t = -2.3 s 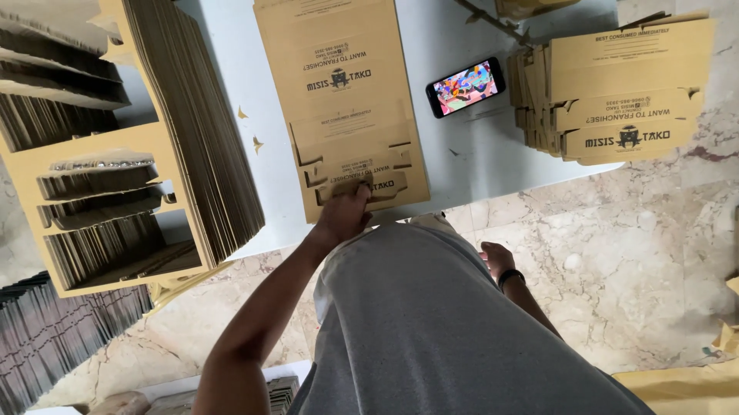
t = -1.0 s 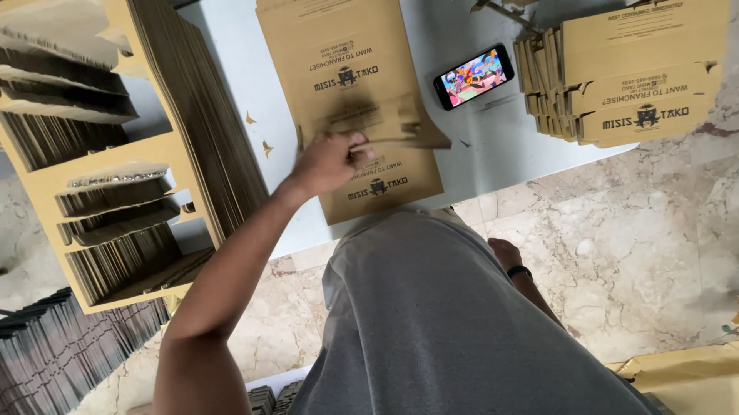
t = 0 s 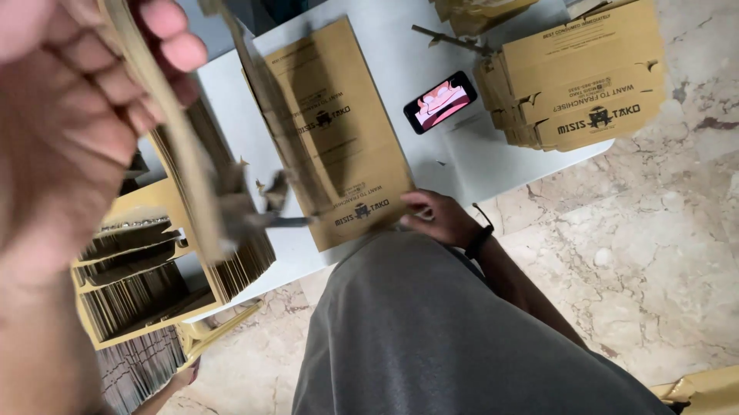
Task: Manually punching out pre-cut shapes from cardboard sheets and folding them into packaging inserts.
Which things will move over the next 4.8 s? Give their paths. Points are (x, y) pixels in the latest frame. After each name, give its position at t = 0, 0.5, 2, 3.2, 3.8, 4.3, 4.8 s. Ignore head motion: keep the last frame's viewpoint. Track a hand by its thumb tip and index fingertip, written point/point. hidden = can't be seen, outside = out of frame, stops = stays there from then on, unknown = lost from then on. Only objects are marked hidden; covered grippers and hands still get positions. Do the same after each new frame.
bunch of die-cut printed brown cardboard sheets: (237, 144) (282, 129) (335, 146) (332, 144) (330, 144) (334, 143) (340, 127)
left hand: outside/(127, 13) outside/(93, 72) (297, 181)/(300, 189) (305, 181)/(306, 198) (298, 165)/(296, 182) (307, 167)/(309, 180) (339, 164)/(341, 155)
right hand: (405, 223)/(402, 196) (433, 176)/(427, 180) (388, 179)/(406, 174) (310, 190)/(322, 197) (310, 179)/(321, 197) (321, 183)/(330, 198) (329, 159)/(342, 170)

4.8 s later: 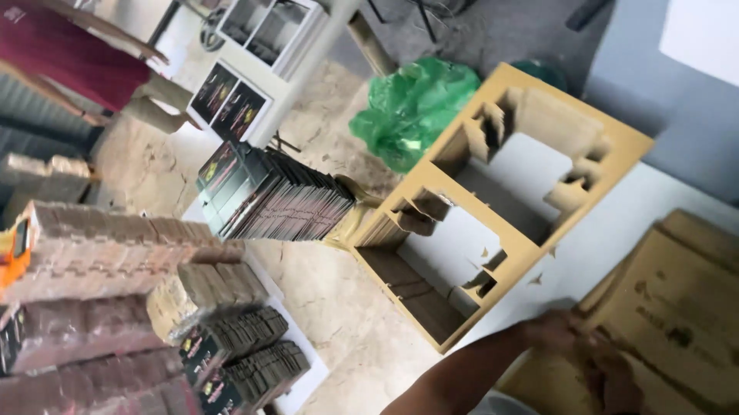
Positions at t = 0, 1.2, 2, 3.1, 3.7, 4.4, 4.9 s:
bunch of die-cut printed brown cardboard sheets: (641, 340) (637, 329) (612, 332) (643, 347) (630, 346) stops
left hand: (585, 344)/(596, 340) (598, 334)/(595, 324) (573, 333)/(579, 332) (535, 338)/(533, 327) (524, 341)/(515, 331) (528, 369)/(512, 337) (511, 374)/(489, 361)
right hand: (596, 347)/(590, 366) (593, 336)/(582, 351) (560, 350)/(557, 350) (554, 344)/(560, 372) (551, 345)/(550, 366) (542, 375)/(543, 389) (539, 378)/(548, 391)

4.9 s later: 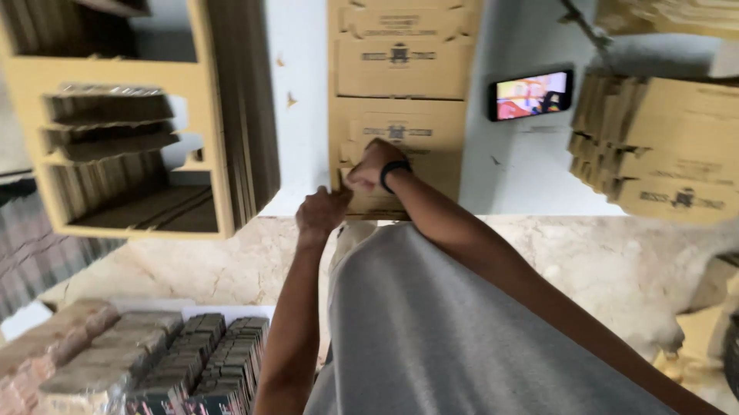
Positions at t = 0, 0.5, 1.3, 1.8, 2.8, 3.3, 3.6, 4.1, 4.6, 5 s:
left hand: (344, 196)/(329, 200) (353, 189)/(331, 193) (352, 165)/(348, 181) (347, 151)/(340, 160) (350, 148)/(340, 143) (367, 148)/(369, 154) (346, 162)/(326, 156) (343, 205)/(333, 214) (347, 210)/(350, 211) (331, 214)/(350, 217)
right hand: (350, 183)/(362, 185) (361, 173)/(367, 185) (339, 146)/(354, 168) (355, 177)/(371, 191) (360, 143)/(362, 163) (361, 143)/(365, 151) (353, 138)/(357, 158) (379, 165)/(388, 188) (387, 209)/(403, 212) (387, 210)/(399, 212)

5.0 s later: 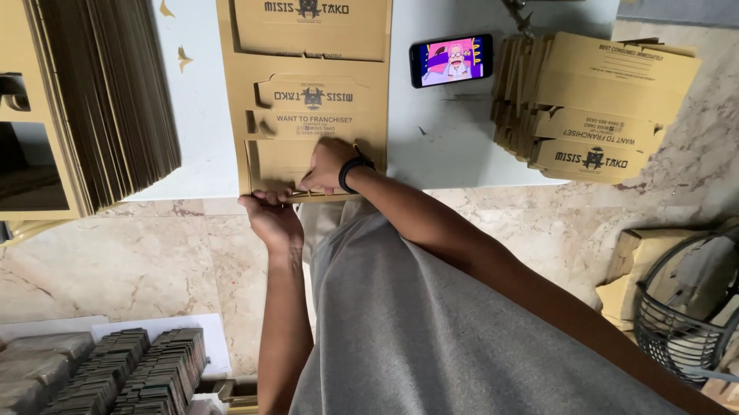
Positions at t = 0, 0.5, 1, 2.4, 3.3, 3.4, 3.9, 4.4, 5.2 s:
bunch of die-cut printed brown cardboard sheets: (309, 69) (311, 70) (310, 65) (317, 55) (312, 51) (314, 57) (311, 51) stops
left hand: (240, 195)/(262, 198) (248, 198)/(271, 196) (255, 195)/(274, 194) (351, 171)/(383, 111) (364, 172)/(370, 109) (358, 162)/(367, 111) (326, 123)/(313, 72) (355, 93)/(297, 35) (359, 92)/(291, 43)
right hand: (305, 189)/(319, 190) (303, 189)/(318, 189) (325, 180)/(341, 187) (380, 186)/(371, 200) (383, 180)/(383, 196) (385, 164)/(393, 172) (361, 123)/(387, 114) (379, 98)/(386, 97) (361, 89)/(375, 96)

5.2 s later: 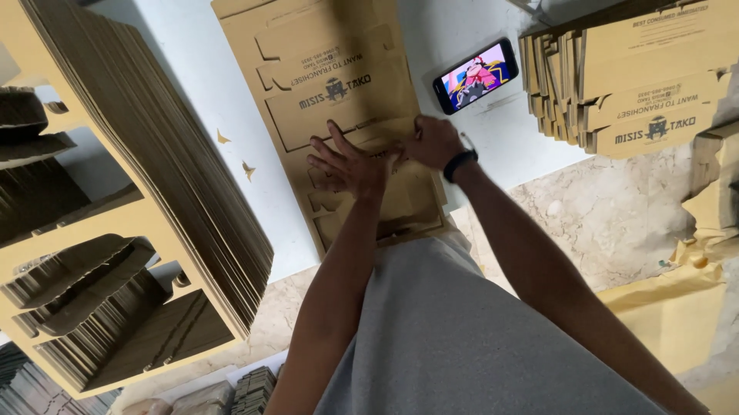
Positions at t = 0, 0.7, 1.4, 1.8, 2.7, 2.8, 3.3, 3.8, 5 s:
left hand: (398, 140)/(328, 124) (398, 144)/(328, 123) (416, 172)/(351, 132) (418, 163)/(352, 133) (414, 157)/(348, 132) (416, 157)/(348, 132) (409, 158)/(348, 133) (412, 153)/(345, 132) (410, 165)/(352, 130)
right hand: (402, 141)/(416, 141) (424, 160)/(428, 148) (426, 164)/(428, 155) (426, 165)/(427, 154) (423, 171)/(424, 159) (423, 173)/(429, 163) (424, 176)/(435, 184) (413, 174)/(428, 189) (421, 164)/(424, 180)

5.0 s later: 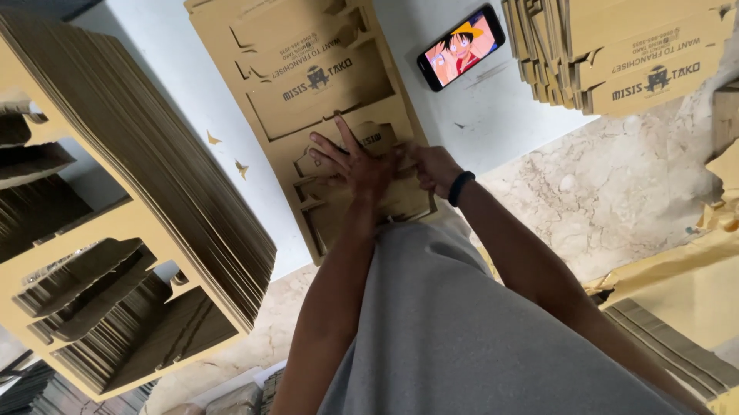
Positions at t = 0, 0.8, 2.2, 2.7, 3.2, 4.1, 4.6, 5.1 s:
bunch of die-cut printed brown cardboard sheets: (329, 115) (327, 117) (333, 117) (334, 123) (335, 121) (379, 151) (444, 166) (366, 295)
left hand: (397, 149)/(334, 120) (384, 141)/(331, 121) (314, 163)/(282, 137) (305, 163)/(278, 144) (305, 166)/(283, 145) (354, 201)/(329, 158) (387, 235)/(360, 192) (262, 410)/(198, 390)
right hand: (410, 148)/(415, 163) (397, 137)/(399, 147) (398, 128)/(401, 147) (400, 135)/(402, 149) (357, 190)/(354, 177) (448, 146)/(440, 99) (518, 150)/(516, 102) (497, 237)/(498, 175)

